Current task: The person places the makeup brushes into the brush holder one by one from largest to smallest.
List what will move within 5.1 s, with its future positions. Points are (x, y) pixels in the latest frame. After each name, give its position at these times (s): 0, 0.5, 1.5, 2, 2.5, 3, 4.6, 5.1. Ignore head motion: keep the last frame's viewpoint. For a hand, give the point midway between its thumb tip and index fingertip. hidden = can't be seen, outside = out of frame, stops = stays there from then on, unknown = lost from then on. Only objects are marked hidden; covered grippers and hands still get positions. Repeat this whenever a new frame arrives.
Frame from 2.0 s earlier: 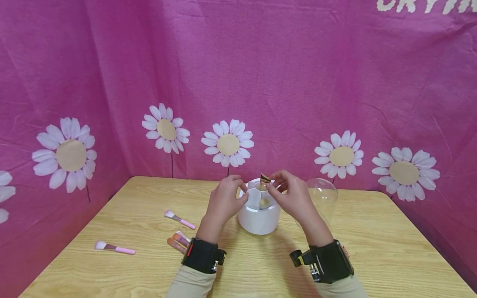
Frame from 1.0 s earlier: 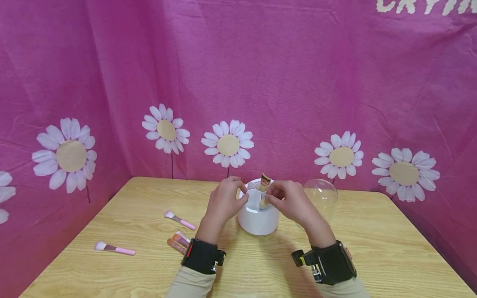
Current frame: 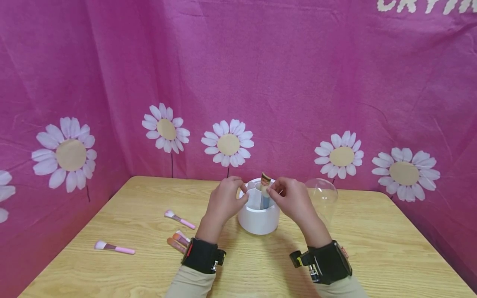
left hand: (249, 193) (249, 193) (249, 193) (257, 198) (265, 202) (256, 198) unknown

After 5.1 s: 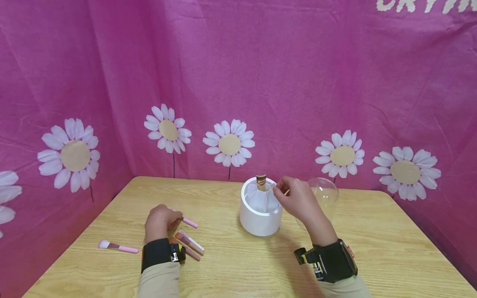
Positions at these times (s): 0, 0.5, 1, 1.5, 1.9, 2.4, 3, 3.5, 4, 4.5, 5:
small pink makeup brush: hidden (183, 221) (182, 213) (190, 182) (220, 176) (244, 180) (256, 184) (260, 182) (265, 180) (268, 178) (282, 176)
right hand: (278, 189) (277, 190) (276, 190) (276, 191) (271, 190) (259, 188) (259, 188) (261, 183) (267, 178) (270, 176) (283, 173)

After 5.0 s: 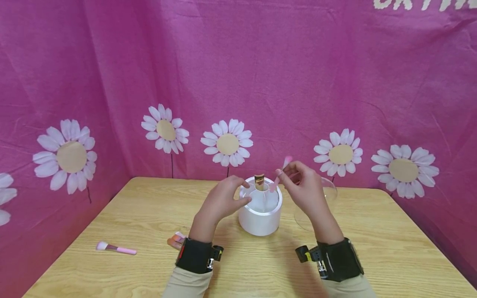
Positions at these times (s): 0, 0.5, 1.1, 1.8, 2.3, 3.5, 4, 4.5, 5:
small pink makeup brush: (279, 175) (282, 177) (277, 179) (270, 193) (268, 196) stops
left hand: (253, 192) (256, 196) (257, 195) (255, 198) (254, 201) stops
right hand: (281, 172) (283, 173) (279, 178) (272, 190) stops

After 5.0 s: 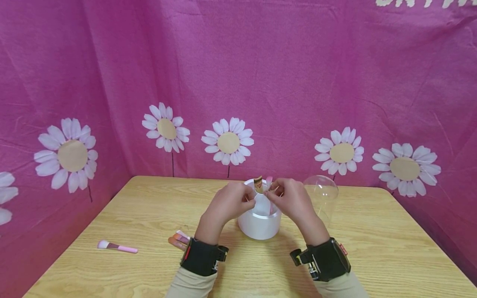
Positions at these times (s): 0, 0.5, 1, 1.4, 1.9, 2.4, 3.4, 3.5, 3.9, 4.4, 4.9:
left hand: (256, 201) (256, 201) (256, 201) (256, 201) (255, 201) (255, 200) (252, 196) (248, 196) (215, 196) (149, 207) (151, 213)

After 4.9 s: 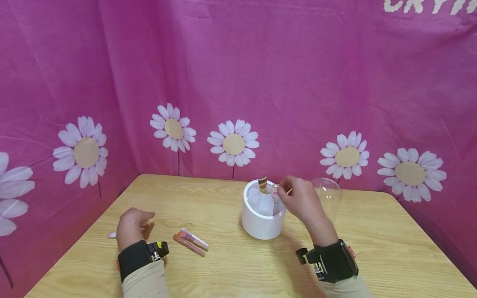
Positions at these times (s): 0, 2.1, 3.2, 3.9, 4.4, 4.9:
pink makeup brush with wider head: (113, 235) hidden (196, 178) (247, 175) (262, 176) (269, 179)
right hand: (281, 188) (280, 189) (278, 190) (264, 176) (266, 178) (273, 176)

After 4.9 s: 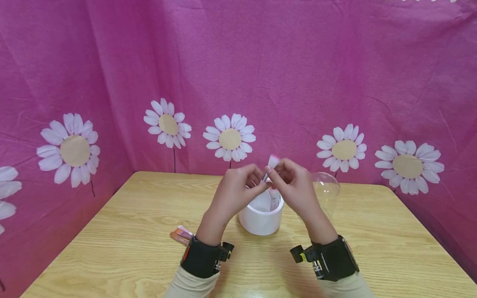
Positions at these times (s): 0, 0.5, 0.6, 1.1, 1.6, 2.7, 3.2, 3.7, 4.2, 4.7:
pink makeup brush with wider head: (266, 175) (269, 175) (270, 173) (270, 175) (266, 180) (249, 176) (256, 175) (260, 172) (268, 165) (271, 168)
left hand: (267, 181) (267, 186) (267, 187) (267, 191) (268, 190) (256, 177) (262, 173) (262, 171) (269, 186) (269, 188)
right hand: (270, 172) (274, 169) (275, 168) (275, 167) (269, 173) (265, 177) (262, 185) (263, 182) (270, 173) (273, 170)

